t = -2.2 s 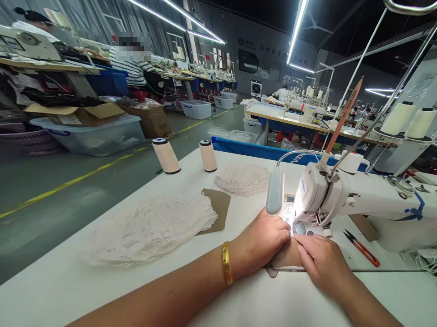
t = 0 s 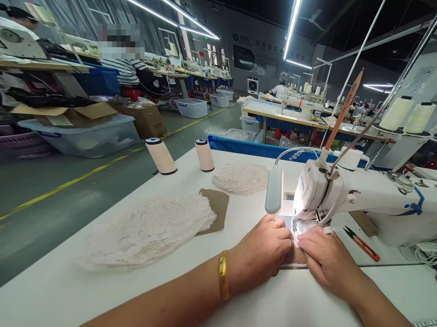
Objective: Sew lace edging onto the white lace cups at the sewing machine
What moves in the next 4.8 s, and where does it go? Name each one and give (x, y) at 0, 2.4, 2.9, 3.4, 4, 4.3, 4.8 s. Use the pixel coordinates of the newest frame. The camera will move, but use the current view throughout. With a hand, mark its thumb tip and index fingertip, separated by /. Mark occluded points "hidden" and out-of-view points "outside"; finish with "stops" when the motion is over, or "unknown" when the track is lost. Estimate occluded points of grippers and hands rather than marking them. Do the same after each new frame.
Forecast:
white lace cup piece: (297, 233) (253, 178) (240, 179) stops
white lace cup piece: (150, 228) hidden (186, 228) (169, 241) (280, 293) (289, 311) (299, 289)
left hand: (287, 247)/(290, 257) (255, 179)/(251, 168) (199, 242)/(184, 243) (189, 233)/(175, 245) (267, 265)/(260, 261) (312, 270)/(298, 256) (296, 253)/(284, 259)

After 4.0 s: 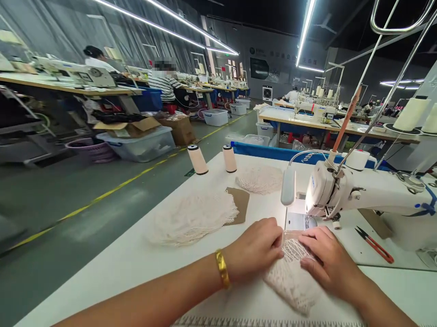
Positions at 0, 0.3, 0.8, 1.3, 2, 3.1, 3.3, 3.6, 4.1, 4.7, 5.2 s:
white lace cup piece: (292, 275) (298, 281) (308, 272) (311, 272) (311, 272) (309, 265) (307, 263) (309, 258) (310, 256) (308, 248) (313, 226)
left hand: (281, 254)/(275, 250) (319, 256)/(308, 246) (307, 245)/(296, 249) (308, 245)/(305, 245) (308, 242)/(306, 248) (304, 239)/(301, 250) (303, 239)/(301, 249) (302, 238)/(303, 242) (302, 238)/(302, 241) (295, 269)/(294, 258) (297, 236)/(300, 236)
right hand: (303, 258)/(295, 243) (316, 265)/(313, 269) (307, 246)/(310, 244) (313, 243)/(313, 250) (313, 246)/(313, 248) (314, 237)/(311, 235) (316, 240)/(304, 237) (317, 235)/(307, 238) (317, 233)/(307, 232) (306, 277)/(309, 260) (321, 225)/(316, 228)

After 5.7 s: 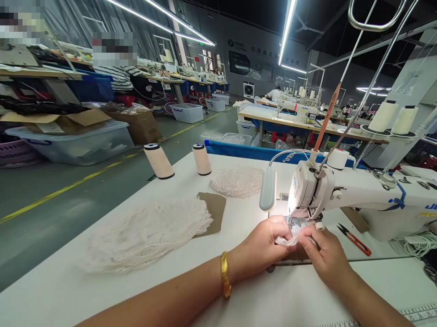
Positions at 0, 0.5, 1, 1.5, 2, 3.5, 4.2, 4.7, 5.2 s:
white lace cup piece: (292, 234) (294, 239) (292, 229) (296, 231) (291, 235) (288, 221) (291, 255) (291, 259) (290, 247)
left hand: (295, 247)/(287, 254) (290, 258)/(291, 270) (286, 240)/(286, 251) (290, 228)/(287, 243) (287, 258)/(285, 266) unknown
right hand: (302, 237)/(299, 246) (296, 256)/(306, 268) (297, 240)/(299, 251) (303, 233)/(293, 233) (303, 256)/(292, 260) (308, 240)/(292, 234) (313, 242)/(299, 245) (307, 249)/(295, 254) (311, 245)/(293, 242)

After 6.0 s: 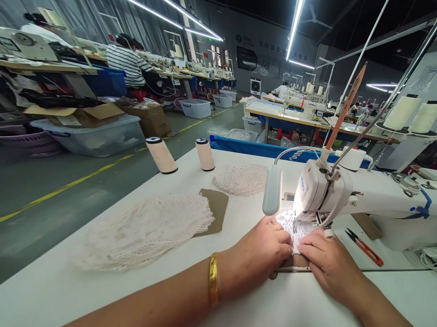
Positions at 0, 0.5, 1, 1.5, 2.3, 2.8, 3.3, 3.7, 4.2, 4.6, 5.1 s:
white lace cup piece: (294, 232) (291, 218) (291, 215) (269, 260) (274, 284) (294, 286) (293, 287) (291, 287) (323, 323) (307, 289) (302, 285)
left hand: (281, 253)/(282, 265) (288, 234)/(286, 244) (286, 236)/(286, 228) (267, 231)/(265, 229) (281, 234)/(277, 244) (286, 247)/(300, 243) (290, 244)/(301, 246) unknown
right hand: (312, 253)/(296, 256) (315, 245)/(297, 236) (316, 244)/(297, 233) (286, 290)/(270, 286) (302, 298)/(293, 300) (303, 251)/(303, 259) (306, 250)/(304, 259) (304, 254)/(300, 255) (320, 299)/(320, 305) (303, 242)/(304, 248) (304, 251)/(296, 259)

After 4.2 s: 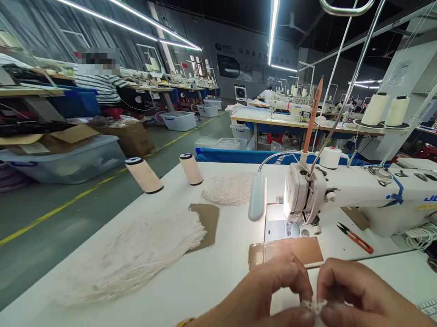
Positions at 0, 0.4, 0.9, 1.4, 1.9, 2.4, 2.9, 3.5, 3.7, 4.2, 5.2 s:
white lace cup piece: (314, 313) (304, 287) (298, 284) (297, 260) (297, 252) (297, 236) (293, 241) (294, 234) (292, 233) (291, 229) (280, 220)
left hand: (306, 296)/(305, 297) (284, 249)/(285, 257) (288, 250)/(284, 263) (285, 250)/(287, 254) (286, 249)/(288, 252) (284, 249)/(288, 247) (289, 256)/(289, 267) (286, 253)/(290, 259) (285, 254)/(291, 261) (284, 252)/(289, 257) (275, 234)/(273, 241)
right hand: (311, 293)/(312, 298) (297, 242)/(298, 248) (298, 251)/(291, 260) (300, 243)/(289, 244) (301, 240)/(289, 240) (301, 235)/(298, 244) (294, 266)/(300, 271) (296, 257)/(297, 264) (298, 255)/(298, 264) (298, 251)/(297, 261) (301, 246)/(289, 244)

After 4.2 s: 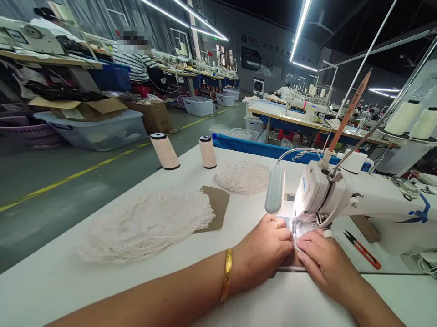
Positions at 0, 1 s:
white lace cup piece: (298, 228) (287, 217)
left hand: (288, 249)/(292, 256) (281, 229)/(278, 236)
right hand: (302, 252)/(300, 262) (306, 247)/(294, 243)

